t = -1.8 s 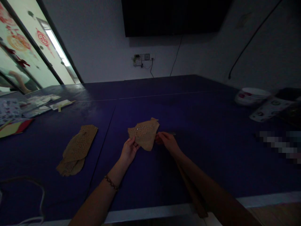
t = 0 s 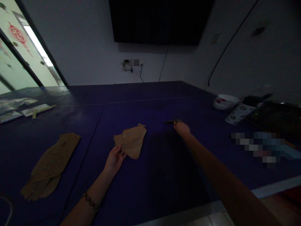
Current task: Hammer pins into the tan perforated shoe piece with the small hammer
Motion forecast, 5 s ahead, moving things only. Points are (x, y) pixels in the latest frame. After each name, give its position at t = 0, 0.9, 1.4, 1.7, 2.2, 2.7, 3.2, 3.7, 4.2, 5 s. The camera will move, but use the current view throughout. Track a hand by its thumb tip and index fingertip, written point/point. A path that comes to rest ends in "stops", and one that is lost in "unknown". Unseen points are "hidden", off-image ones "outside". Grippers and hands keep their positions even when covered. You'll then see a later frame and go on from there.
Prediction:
tan perforated shoe piece: (131, 141) (132, 140) (133, 141) (134, 143) (139, 144) (141, 145) (140, 145) (141, 146) (141, 145) (148, 139)
small wooden-handled hammer: (177, 122) (179, 123) (174, 123) (191, 142) stops
left hand: (122, 145)/(123, 143) (122, 146)/(122, 144) (123, 145)/(124, 144) (125, 146)/(126, 145) (130, 149)/(131, 148) (132, 150)/(133, 149) (131, 150)/(132, 148) (132, 151)/(133, 148) (132, 151)/(133, 146) (133, 152)/(134, 145)
right hand: (173, 127)/(175, 126) (176, 128)/(178, 126) (171, 126)/(173, 125) (143, 147)/(140, 149) (148, 149)/(146, 148) (149, 148)/(147, 147) (149, 148)/(146, 146) (149, 148)/(148, 145) (150, 147)/(148, 144) (156, 142)/(156, 138)

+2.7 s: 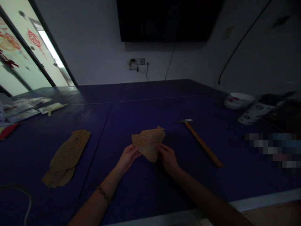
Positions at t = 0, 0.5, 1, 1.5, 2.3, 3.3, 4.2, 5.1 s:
tan perforated shoe piece: (149, 143) (149, 142) (149, 143) (150, 142) (156, 137) (182, 129) (182, 131) (183, 132)
left hand: (139, 147)/(140, 146) (139, 147)/(140, 145) (140, 149)/(141, 145) (140, 148)/(141, 143) (141, 149)/(141, 142) (139, 147)/(141, 142) (138, 147)/(141, 143) (146, 155)/(149, 150)
right hand: (156, 146)/(154, 145) (156, 146)/(154, 144) (157, 146)/(155, 143) (157, 145)/(155, 142) (163, 141)/(163, 136) (188, 132)/(186, 131) (189, 134)/(193, 131) (150, 166)/(148, 161)

